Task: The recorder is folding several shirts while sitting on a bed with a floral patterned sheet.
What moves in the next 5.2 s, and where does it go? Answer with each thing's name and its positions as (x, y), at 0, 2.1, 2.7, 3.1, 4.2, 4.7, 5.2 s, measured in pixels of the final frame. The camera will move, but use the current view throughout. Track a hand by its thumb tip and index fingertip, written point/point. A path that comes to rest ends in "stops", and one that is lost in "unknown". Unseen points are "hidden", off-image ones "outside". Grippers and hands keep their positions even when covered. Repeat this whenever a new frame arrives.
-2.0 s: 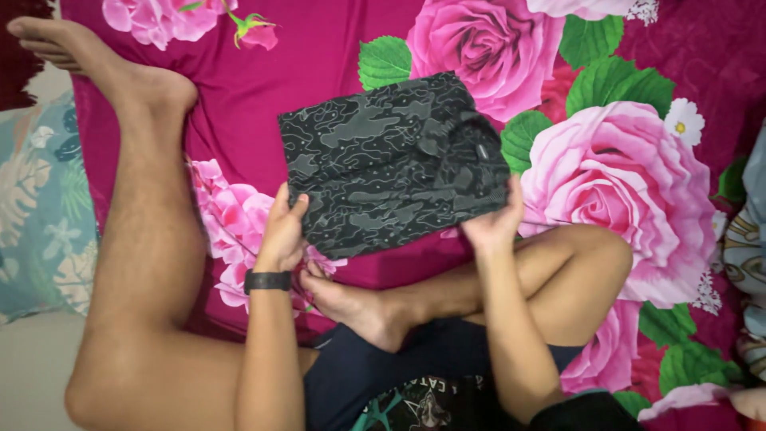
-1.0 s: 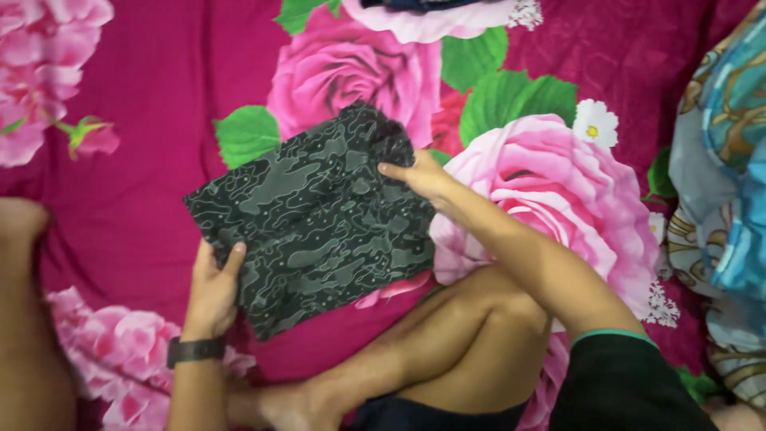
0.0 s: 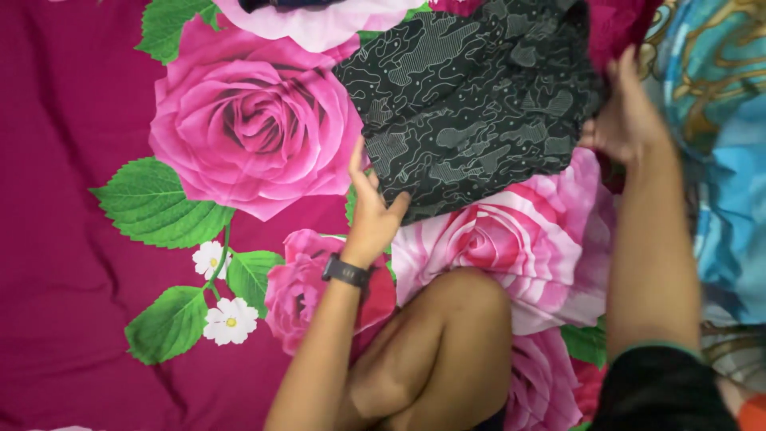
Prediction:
black camouflage-patterned shirt: (469, 105) (466, 90) stops
light gray long-sleeved shirt: hidden outside (225, 285) (212, 357) outside outside (197, 346)
left hand: (408, 195)/(360, 136) (175, 146)/(110, 112) (170, 360)/(165, 330) (149, 420)/outside outside outside (188, 397)/(110, 391)
right hand: (631, 51)/(606, 63) outside outside (251, 317)/(252, 288) (286, 384)/(189, 349) (356, 162)/(343, 31) (192, 306)/(89, 300)

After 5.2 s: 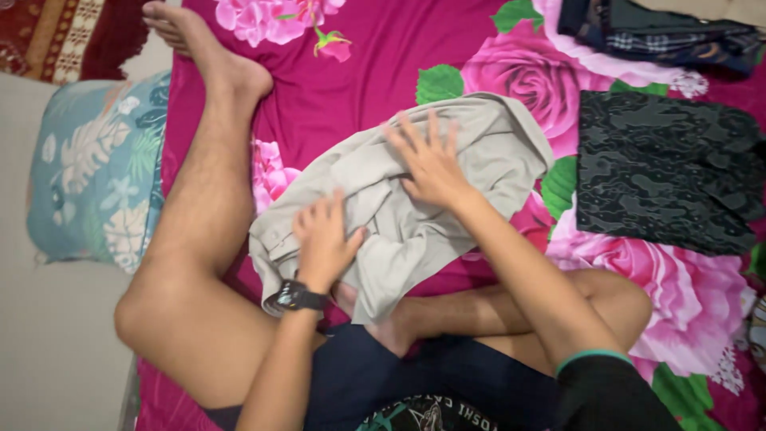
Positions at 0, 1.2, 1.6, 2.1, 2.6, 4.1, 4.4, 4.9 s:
light gray long-sleeved shirt: (395, 204) (449, 290) (442, 290) (440, 293) (439, 200) (437, 193) (436, 188) (445, 207)
left hand: (360, 232)/(339, 190) (329, 282)/(338, 234) (379, 277)/(381, 271) (345, 258)/(368, 259) (358, 157)/(342, 111) (335, 130)/(329, 127) (320, 150)/(323, 127) (285, 217)/(296, 200)
right hand: (404, 182)/(385, 131) (666, 266)/(652, 241) (466, 343)/(448, 303) (538, 229)/(538, 230) (531, 135)/(567, 110) (521, 138)/(548, 115) (526, 92)/(542, 75) (620, 229)/(610, 221)

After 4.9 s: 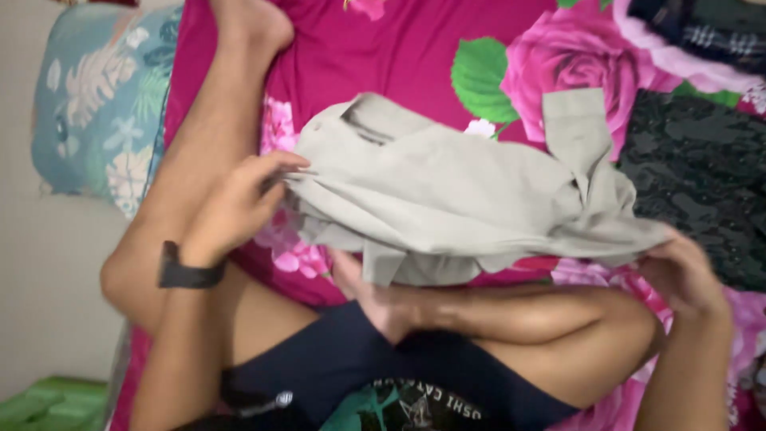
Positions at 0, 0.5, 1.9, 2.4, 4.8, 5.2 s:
light gray long-sleeved shirt: (467, 192) (446, 207) (471, 212) (550, 169) (593, 123) (440, 205)
left hand: (283, 183)/(297, 165) (304, 220)/(288, 201) (235, 148)/(253, 134) outside unknown
right hand: (661, 243)/(652, 232) (569, 230)/(587, 225) (737, 224)/(743, 211) unknown

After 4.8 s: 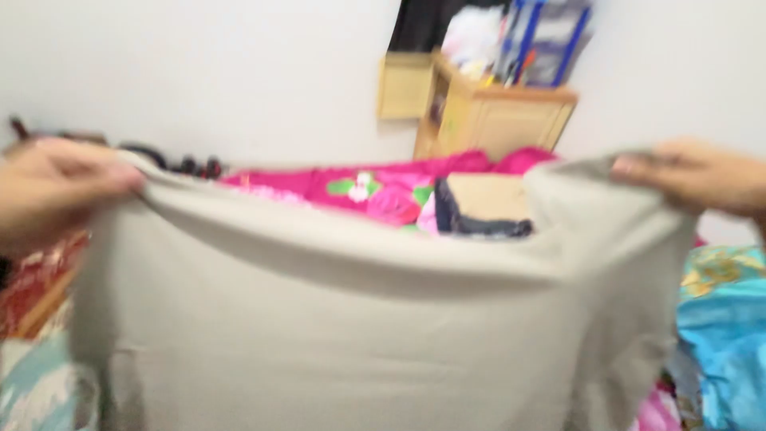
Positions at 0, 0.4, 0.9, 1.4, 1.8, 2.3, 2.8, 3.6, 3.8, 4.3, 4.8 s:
light gray long-sleeved shirt: (377, 323) (363, 403) (334, 329) (338, 343) (338, 343) (332, 376) (344, 359) (352, 378) (347, 382) (344, 381) (347, 349)
left hand: (125, 180)/(133, 199) (210, 326)/(217, 332) (219, 287)/(210, 273) outside/(277, 402) outside outside (221, 396)/(204, 387) outside outside outside (207, 407)/(197, 397)
right hand: (618, 166)/(614, 181) (488, 237)/(485, 240) (408, 241)/(422, 216) (461, 365)/(489, 340) outside outside (473, 343)/(486, 342) (506, 388)/(500, 360) outside outside (474, 338)/(483, 334)

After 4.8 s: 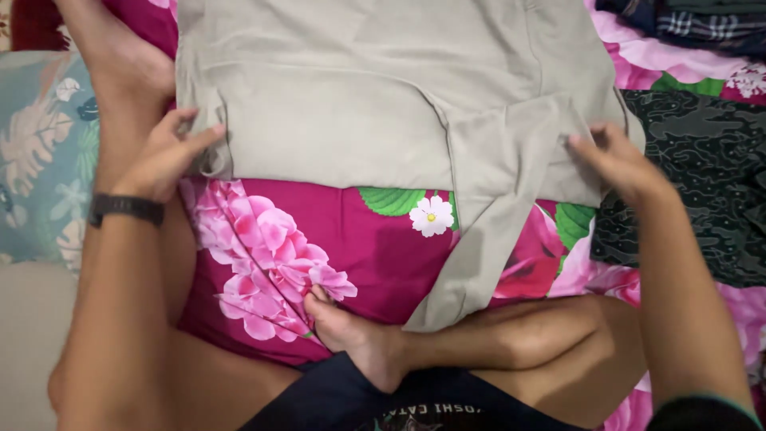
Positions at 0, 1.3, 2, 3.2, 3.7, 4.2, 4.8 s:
light gray long-sleeved shirt: (401, 102) (398, 123) (393, 131) (419, 144) (417, 141) (425, 128) (441, 123)
left hand: (217, 127)/(201, 110) (180, 151)/(170, 123) (221, 202)/(207, 154) (205, 209)/(203, 137) (310, 225)/(306, 203) (407, 160)/(438, 166) (520, 107)/(509, 110)
right hand: (574, 135)/(582, 132) (589, 177)/(583, 180) (567, 211)/(583, 225) (474, 275)/(484, 280) (533, 234)/(529, 229) (523, 192)/(543, 138) (539, 169)/(542, 138)

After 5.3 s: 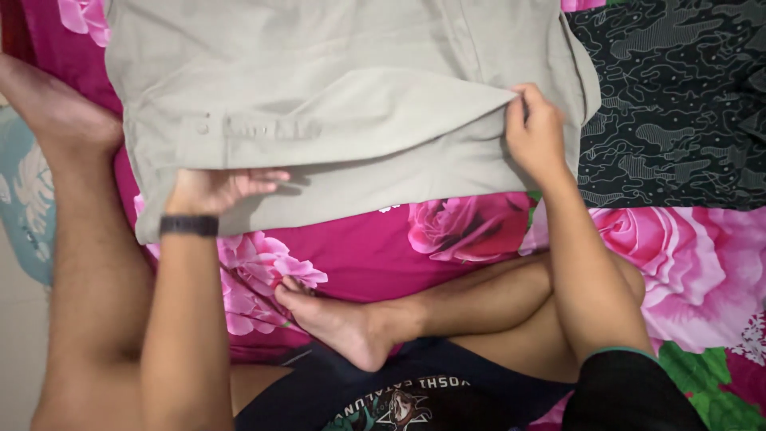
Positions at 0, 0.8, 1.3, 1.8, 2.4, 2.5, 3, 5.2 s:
light gray long-sleeved shirt: (347, 108) (349, 109) (336, 112) (336, 112) (336, 112) (336, 112) (336, 112) (303, 46)
left hand: (219, 118)/(274, 128) (208, 174)/(176, 148) (250, 180)/(205, 144) (299, 207)/(304, 174) (309, 195)/(285, 153) (271, 192)/(245, 153) (293, 176)/(275, 138) outside
right hand: (513, 102)/(512, 93) (509, 120)/(519, 118) (484, 152)/(505, 112) (428, 160)/(426, 114) (370, 169)/(363, 122) (405, 149)/(404, 100) (373, 155)/(369, 105) unknown

